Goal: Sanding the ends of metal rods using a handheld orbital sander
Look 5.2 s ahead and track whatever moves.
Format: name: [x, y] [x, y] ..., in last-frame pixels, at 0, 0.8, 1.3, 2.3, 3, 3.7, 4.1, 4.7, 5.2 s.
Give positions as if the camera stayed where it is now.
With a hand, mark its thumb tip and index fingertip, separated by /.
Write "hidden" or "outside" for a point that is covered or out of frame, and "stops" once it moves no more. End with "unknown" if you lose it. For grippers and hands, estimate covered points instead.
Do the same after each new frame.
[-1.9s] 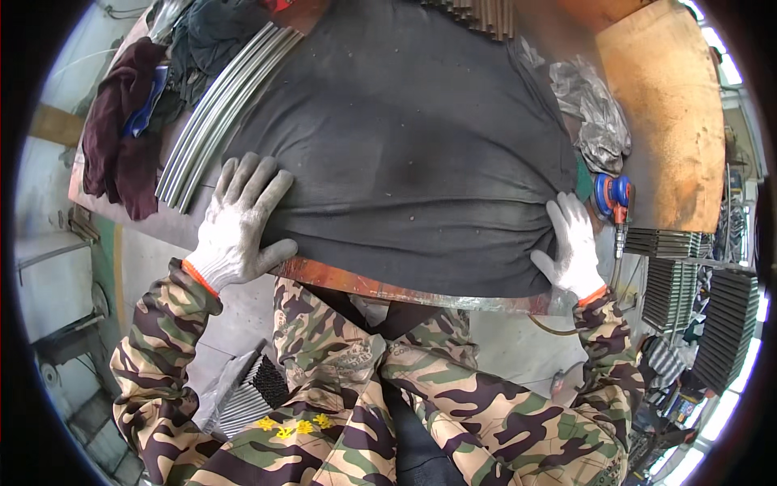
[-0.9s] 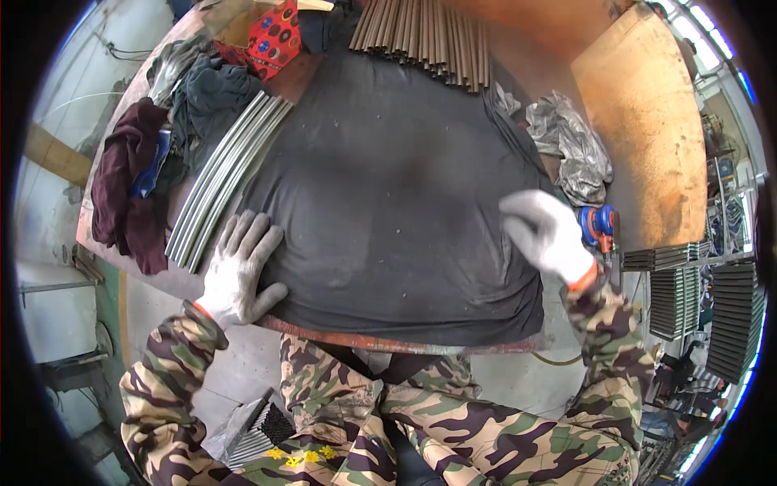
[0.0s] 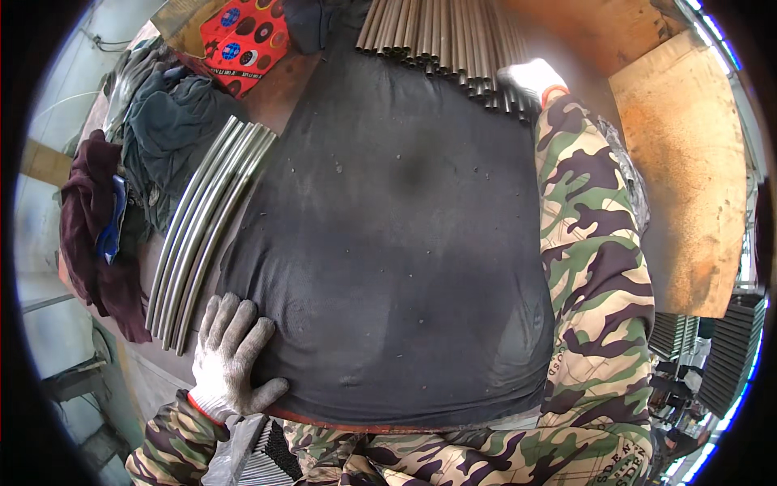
bundle of metal rods: [512, 61] [532, 74] [522, 69] [596, 91] [515, 92] [506, 303] [504, 287] [494, 322] [438, 279]
left hand: [284, 385]/[260, 323] [283, 384]/[260, 325] [286, 385]/[262, 328] [281, 372]/[268, 316] [577, 321]/[536, 255] [475, 319]/[468, 278] [473, 299]/[471, 270] [355, 323]/[352, 285] [304, 281]/[314, 255]
right hand: [500, 78]/[514, 82] [525, 84]/[519, 81] [513, 92]/[517, 90] [589, 91]/[579, 92] [432, 287]/[486, 222] [450, 418]/[525, 330] [443, 408]/[491, 334] [546, 322]/[562, 309] [457, 305]/[435, 302]

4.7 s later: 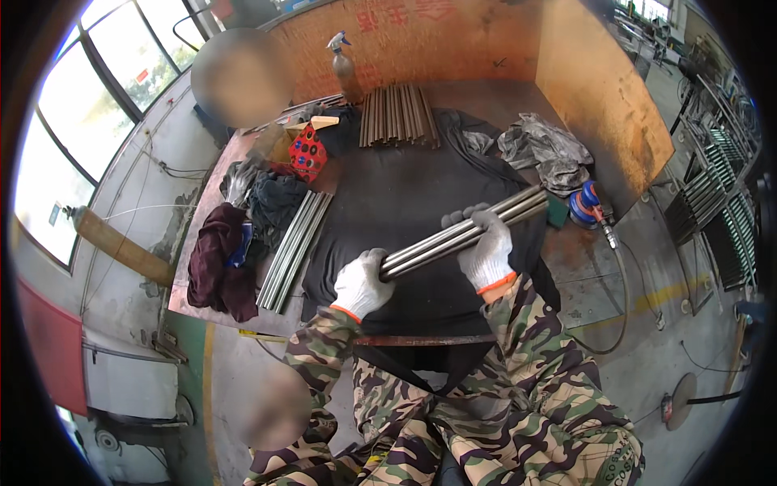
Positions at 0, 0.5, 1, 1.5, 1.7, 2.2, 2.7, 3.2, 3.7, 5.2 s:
bundle of metal rods: [455, 237] [431, 243] [422, 247] [420, 242] [425, 245] [427, 245] [424, 252] [427, 253] [434, 245] [424, 259]
single metal rod: hidden hidden hidden hidden hidden [427, 215] [424, 119] [403, 126] stops
left hand: [390, 272]/[384, 249] [360, 267]/[364, 255] [387, 275]/[370, 232] [393, 257]/[371, 219] [397, 271]/[379, 226] [402, 279]/[378, 232] [407, 287]/[381, 237] [404, 285]/[376, 236] [400, 274]/[378, 233] [409, 263]/[388, 231]
right hand: [473, 217]/[478, 208] [441, 245]/[431, 252] [464, 243]/[469, 211] [459, 234]/[462, 196] [467, 237]/[465, 203] [468, 209]/[472, 198] [445, 147]/[444, 145] [435, 170]/[437, 162] [510, 222]/[509, 199] [587, 191]/[596, 186]

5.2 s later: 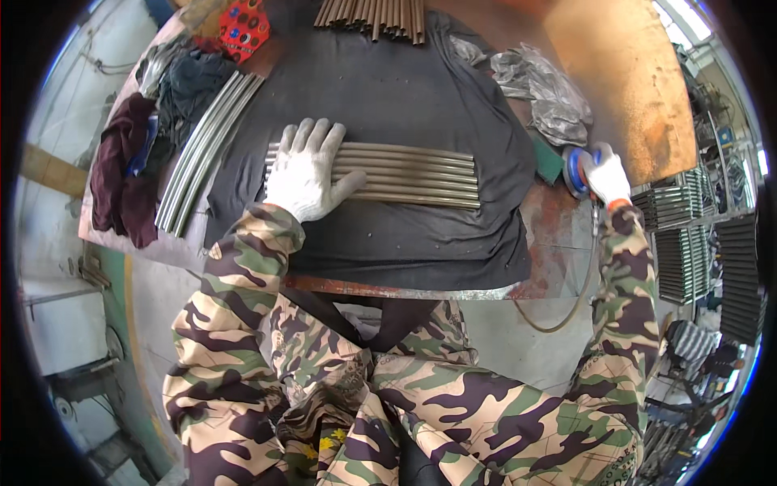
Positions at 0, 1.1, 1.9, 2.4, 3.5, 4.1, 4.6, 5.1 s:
bundle of metal rods: [376, 174] [377, 154] [371, 167] [378, 162] [384, 161] [384, 158] [384, 155] [385, 151]
blue and orange orbital sander: [585, 171] [460, 172] [431, 154] [453, 177] [460, 157] [461, 155] [459, 166] [459, 150]
left hand: [355, 175]/[336, 128] [385, 142]/[355, 108] [364, 156]/[341, 129] [375, 146]/[356, 116] [377, 162]/[373, 118] [373, 137]/[360, 104] [375, 135]/[362, 102] [377, 130]/[364, 97]
right hand: [582, 152]/[589, 151] [475, 152]/[480, 141] [447, 133]/[448, 123] [464, 165]/[469, 150] [467, 143]/[467, 127] [464, 140]/[474, 131] [465, 157]/[473, 144] [466, 129]/[478, 122]

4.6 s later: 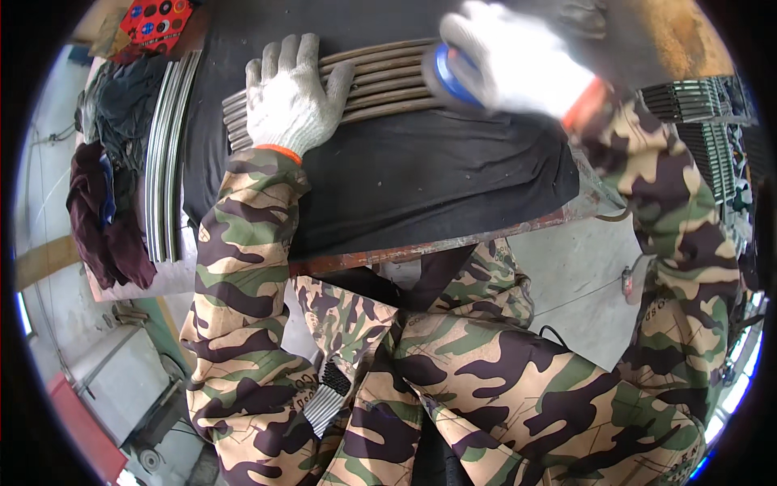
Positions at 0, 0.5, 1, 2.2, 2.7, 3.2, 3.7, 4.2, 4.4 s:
bundle of metal rods: [358, 85] [357, 80] [358, 77] [353, 80] [349, 71] [350, 70] [356, 74] [359, 82] [361, 89]
blue and orange orbital sander: [456, 73] [453, 50] [455, 71] [428, 45] [419, 72] [428, 37] [426, 67] [436, 34] [432, 54]
left hand: [339, 67]/[310, 35] [339, 60]/[310, 29] [357, 63]/[326, 23] [365, 72]/[339, 32] [340, 36]/[311, 22] [337, 38]/[305, 18] [338, 49]/[315, 27] [337, 69]/[314, 42] [339, 87]/[317, 59]
right hand: [459, 59]/[465, 41] [449, 26]/[462, 15] [454, 50]/[464, 36] [423, 16]/[432, 5] [408, 40]/[412, 26] [423, 10]/[437, 1] [419, 47]/[422, 30] [423, 10]/outside [429, 32]/[421, 17]

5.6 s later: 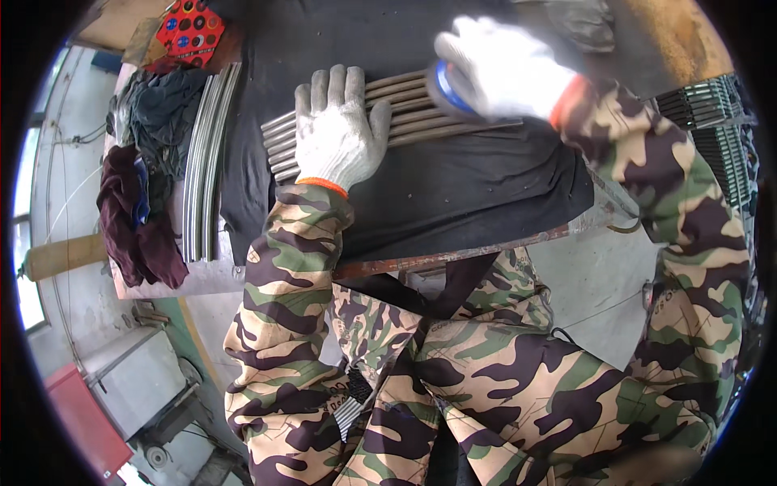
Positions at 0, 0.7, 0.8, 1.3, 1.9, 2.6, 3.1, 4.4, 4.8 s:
blue and orange orbital sander: [456, 86] [463, 79] [466, 75] [473, 81] [471, 66] [444, 70] [448, 111] [451, 94] [466, 87]
left hand: [380, 104]/[358, 70] [376, 110]/[358, 79] [377, 110]/[358, 82] [377, 102]/[357, 75] [376, 94]/[354, 66] [376, 99]/[357, 73] [363, 106]/[347, 76] [371, 113]/[350, 73] [383, 97]/[356, 65]
right hand: [459, 70]/[444, 51] [467, 65]/[459, 46] [468, 61]/[455, 39] [477, 65]/[466, 45] [475, 54]/[466, 35] [446, 60]/[436, 44] [443, 96]/[442, 82] [451, 85]/[449, 72] [464, 74]/[460, 56]

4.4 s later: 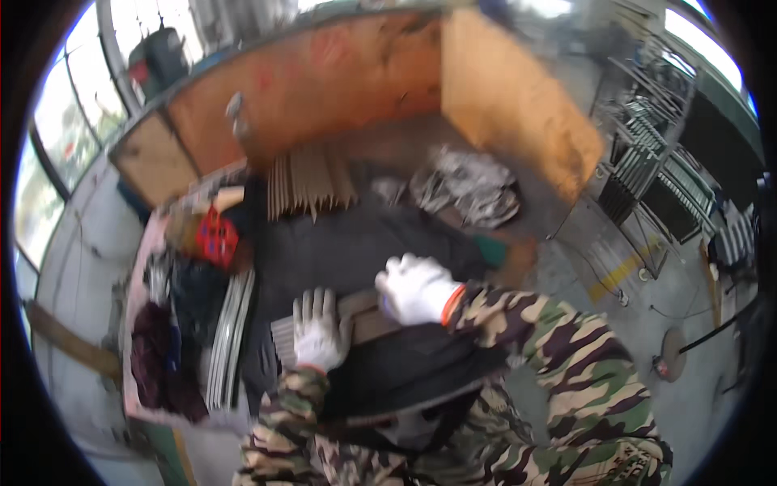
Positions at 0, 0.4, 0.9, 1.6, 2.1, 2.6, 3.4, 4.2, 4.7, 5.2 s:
blue and orange orbital sander: [395, 301] [404, 295] [398, 277] [409, 286] [409, 291] [402, 308] [398, 316] [416, 296] [409, 314] [387, 294]
left hand: [346, 320]/[329, 292] [352, 309]/[332, 287] [357, 320]/[337, 294] [357, 326]/[337, 300] [353, 321]/[335, 294] [353, 321]/[335, 295] [356, 305]/[336, 283] [358, 316]/[334, 288] [354, 313]/[331, 295] [349, 303]/[333, 285]
right hand: [393, 296]/[392, 285] [400, 286]/[396, 273] [389, 265]/[390, 251] [402, 272]/[403, 262] [404, 279]/[404, 266] [397, 296]/[396, 285] [397, 307]/[395, 297] [415, 287]/[410, 276] [410, 310]/[402, 296] [381, 280]/[376, 269]

